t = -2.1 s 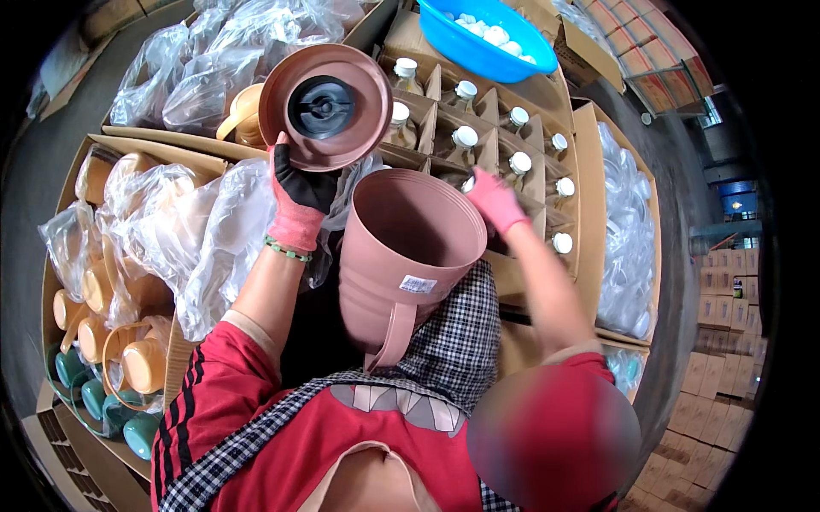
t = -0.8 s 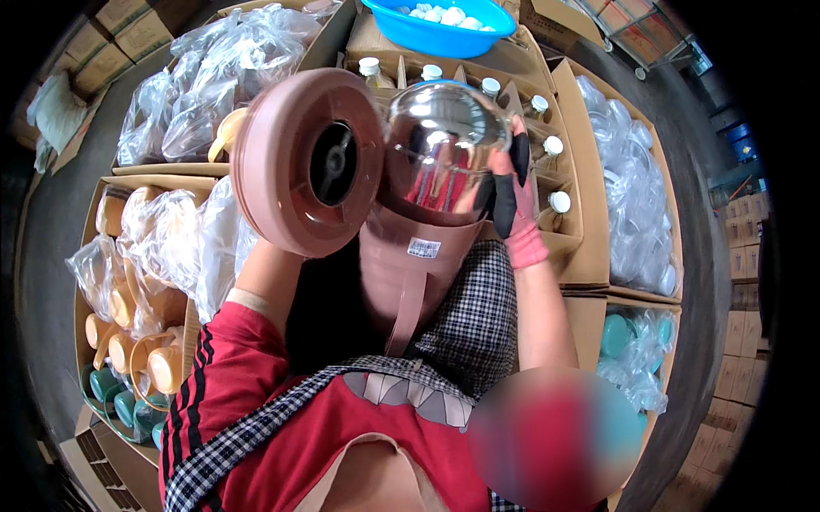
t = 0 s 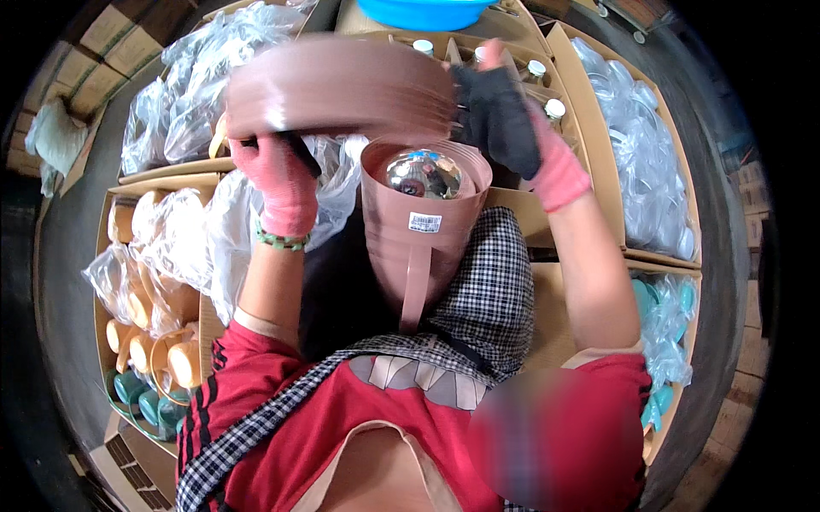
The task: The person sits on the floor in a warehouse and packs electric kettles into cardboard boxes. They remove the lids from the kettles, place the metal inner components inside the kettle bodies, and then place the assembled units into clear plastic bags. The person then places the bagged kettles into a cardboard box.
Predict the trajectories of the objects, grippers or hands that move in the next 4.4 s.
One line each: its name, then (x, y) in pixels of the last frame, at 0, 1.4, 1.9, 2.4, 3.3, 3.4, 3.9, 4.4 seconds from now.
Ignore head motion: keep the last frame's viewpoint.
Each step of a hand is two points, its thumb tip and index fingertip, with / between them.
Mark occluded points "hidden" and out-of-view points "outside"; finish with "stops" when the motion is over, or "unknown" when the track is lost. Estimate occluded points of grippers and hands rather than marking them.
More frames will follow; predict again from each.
pink kettle body: (420, 237) (422, 245) (432, 245) (417, 243) (442, 264) (440, 267) (427, 270) (425, 259)
pink round base lid with black center: (341, 90) (430, 157) (444, 159) (423, 160) (452, 174) (450, 177) (452, 219) (441, 203)
left hand: (297, 104)/(272, 73) (360, 113)/(386, 112) (425, 173)/(404, 133) (381, 132)/(391, 122) (453, 201)/(444, 189) (466, 212)/(454, 199) (403, 147)/(430, 164) (386, 160)/(376, 154)
right hand: (472, 66)/(432, 90) (500, 118)/(475, 117) (476, 126)/(454, 124) (501, 139)/(467, 143) (502, 115)/(464, 126) (495, 110)/(457, 123) (492, 223)/(473, 207) (435, 197)/(463, 195)

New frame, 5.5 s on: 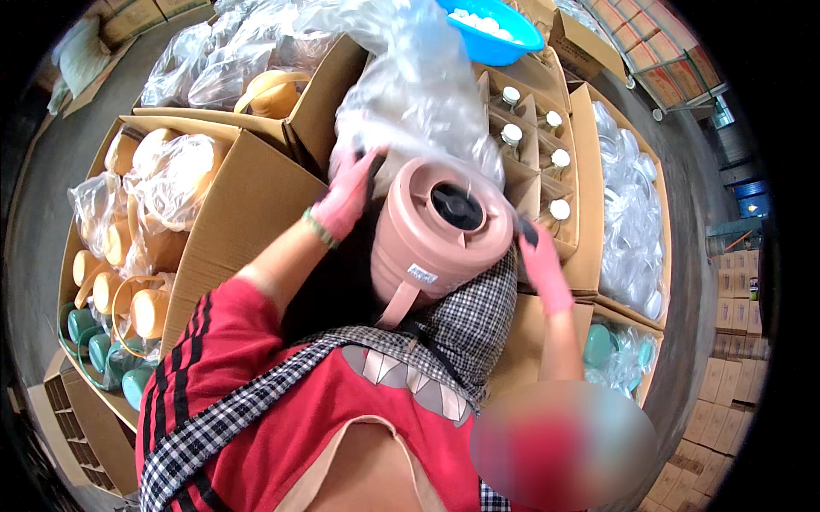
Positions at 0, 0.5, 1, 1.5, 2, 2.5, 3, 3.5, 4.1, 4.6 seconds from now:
pink kettle body: (423, 262) (423, 262) (446, 230) (470, 168) (409, 194) (455, 205) (450, 195) (456, 193) (439, 160) (433, 217)
pink round base lid with black center: (451, 214) (451, 214) (477, 199) hidden hidden hidden hidden hidden hidden hidden
clear plastic bag: (416, 102) (433, 190) (437, 159) (551, 313) (430, 323) (473, 336) (422, 324) (419, 288) (349, 297) (222, 332)
left hand: (379, 146)/(367, 133) (315, 264)/(359, 262) (335, 336)/(335, 330) (409, 268)/(424, 244) (363, 294)/(323, 157) (354, 220)/(368, 163) (292, 88)/(333, 47) (381, 118)/(431, 73) (428, 315)/(494, 212) (334, 243)/(299, 153)
right hand: (517, 237)/(521, 216) (431, 348)/(431, 332) (406, 308)/(410, 305) (586, 208)/(594, 187) (493, 245)/(510, 224) (662, 281)/(641, 273) (498, 302)/(501, 286) (459, 311)/(468, 293) (478, 238)/(467, 203) (555, 255)/(514, 198)

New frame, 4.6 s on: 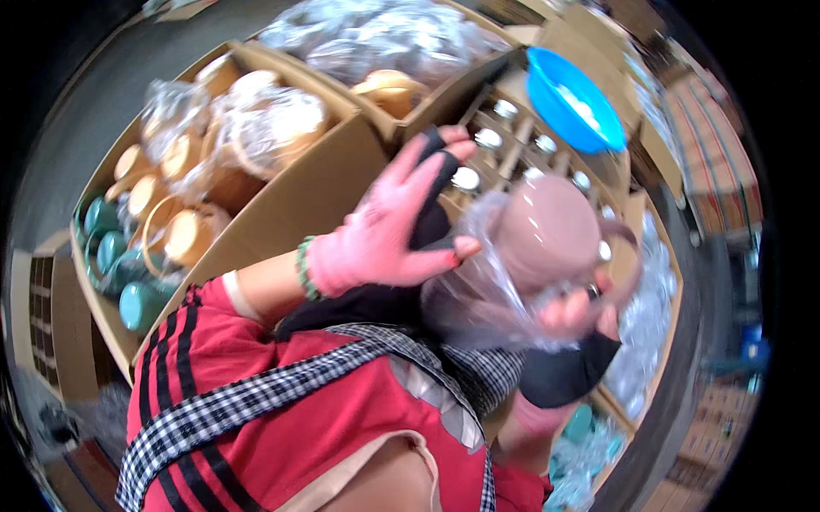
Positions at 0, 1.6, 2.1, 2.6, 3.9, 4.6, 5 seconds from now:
pink kettle body: (519, 262) (222, 128) (171, 115) (209, 127) (354, 76) (192, 185) (239, 190)
clear plastic bag: (493, 288) (236, 123) (197, 128) (210, 139) (347, 83) (205, 185) (247, 182)
orange kettle body: hidden hidden hidden hidden (228, 122) (187, 142) (215, 154)
clear plastic bag: hidden hidden hidden hidden (224, 118) (206, 123) (224, 149)
left hand: (466, 254)/(469, 172) (395, 230)/(382, 187) (227, 186)/(234, 174) (201, 172)/(215, 166) (251, 204)/(263, 208) (181, 165)/(175, 160) (195, 159)/(192, 155)
right hand: (610, 316)/(593, 270) outside (252, 36)/outside (252, 9)/outside outside (212, 152)/(207, 131) (287, 240)/(275, 188)

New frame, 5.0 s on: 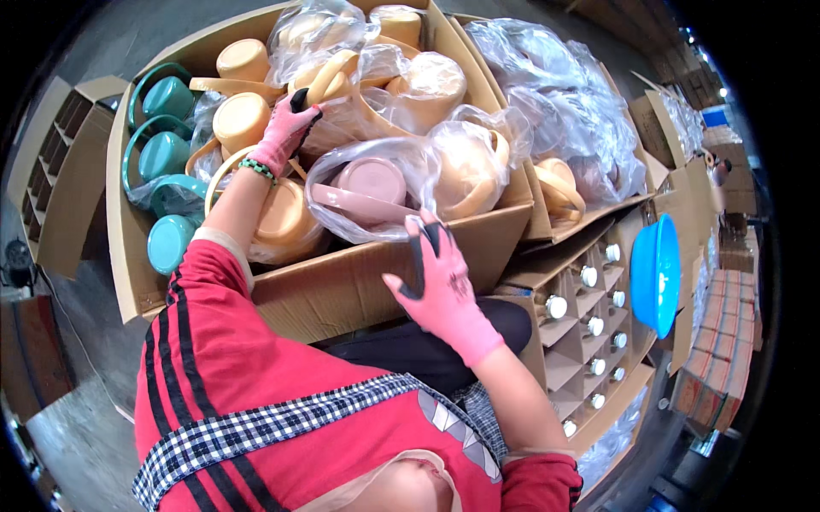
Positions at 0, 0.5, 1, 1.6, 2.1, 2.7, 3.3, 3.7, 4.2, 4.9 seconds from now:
orange kettle body: (346, 113) (380, 89) (700, 398) (554, 403) (522, 410) (528, 418) (493, 436) (491, 437) (470, 395) (520, 464)
clear plastic bag: (356, 113) (388, 90) (685, 337) (534, 413) (491, 424) (505, 422) (516, 384) (495, 383) (523, 398) (548, 394)
orange cup-shaped cap: hidden hidden hidden (589, 316) (589, 379) (588, 412) outside hidden hidden hidden
left hand: (321, 104)/(317, 95) (377, 24)/(377, 18) unknown
right hand: (393, 278)/(414, 220) (476, 360)/(491, 336) (564, 373)/(615, 360) (543, 413)/(558, 409) (578, 480)/(597, 456) (557, 492)/(581, 474) (560, 433)/(551, 417) outside (466, 451)/(454, 443) (528, 489)/(554, 476)

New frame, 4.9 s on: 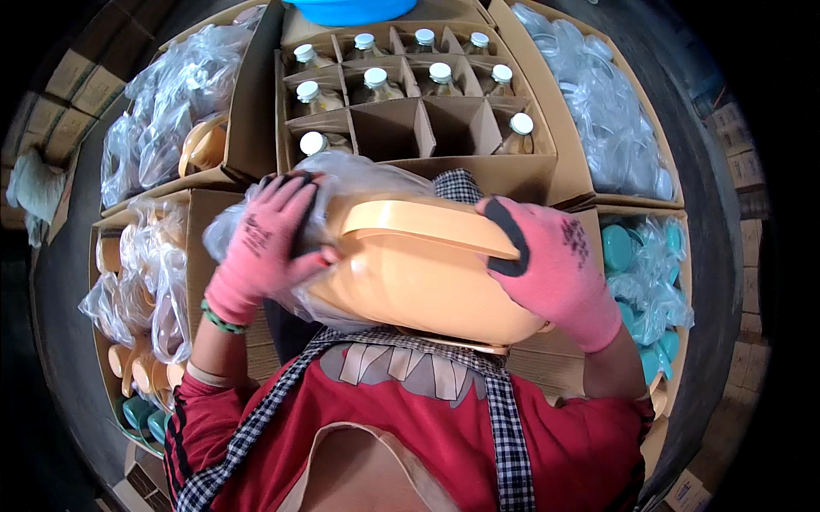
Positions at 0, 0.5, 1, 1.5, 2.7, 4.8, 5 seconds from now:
orange kettle body: (423, 269) (349, 120) (336, 203) (404, 201) (382, 204) (405, 220) (374, 208)
clear plastic bag: (301, 224) (240, 166) (240, 166) (240, 166) (290, 232) (322, 263) (322, 263)
orange round base lid with black center: hidden (194, 41) (263, 121) (401, 103) (361, 121) (402, 137) (363, 143)
left hand: (338, 259)/(318, 177) (347, 277)/(350, 260) (215, 224)/(199, 173) (367, 326)/(372, 308) (313, 306)/(325, 287) (364, 149)/(345, 118) (284, 94)/(323, 105)
right hand: (496, 259)/(492, 207) (527, 182)/(566, 140) (408, 285)/(416, 254) (406, 294)/(416, 282) (386, 299)/(393, 291) (459, 99)/(445, 106) (445, 119)/(429, 109)

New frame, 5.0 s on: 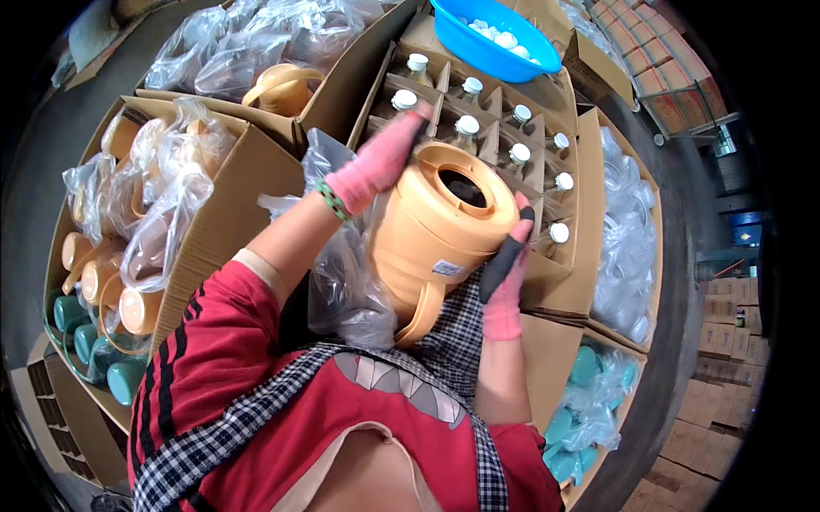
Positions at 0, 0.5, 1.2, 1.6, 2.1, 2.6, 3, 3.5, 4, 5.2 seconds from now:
orange kettle body: (429, 250) (446, 275) (425, 244) stops
orange round base lid with black center: (459, 192) (482, 203) (474, 135) (385, 67) (307, 82) (308, 85) (316, 73) (291, 88) (312, 142) (407, 71)
silver inner liner: (402, 160) (402, 160) hidden hidden (402, 166) (410, 129) (485, 67) (456, 114) (442, 181) (436, 203)
left hand: (428, 106)/(446, 137) (469, 232)/(470, 184) (433, 192)/(480, 120) (380, 91)/(368, 80) (281, 103)/(290, 94) (275, 115)/(287, 100) (337, 98)/(365, 84) (360, 85)/(380, 94) (359, 135)/(388, 139) (341, 59)/(350, 44)
right hand: (538, 217)/(518, 193) (549, 202)/(525, 192) (607, 126)/(563, 100) (393, 94)/(406, 56) (401, 169)/(392, 148) (422, 134)/(437, 108) (610, 82)/(605, 79) (528, 183)/(495, 166) (466, 229)/(483, 184) (445, 222)/(460, 202)

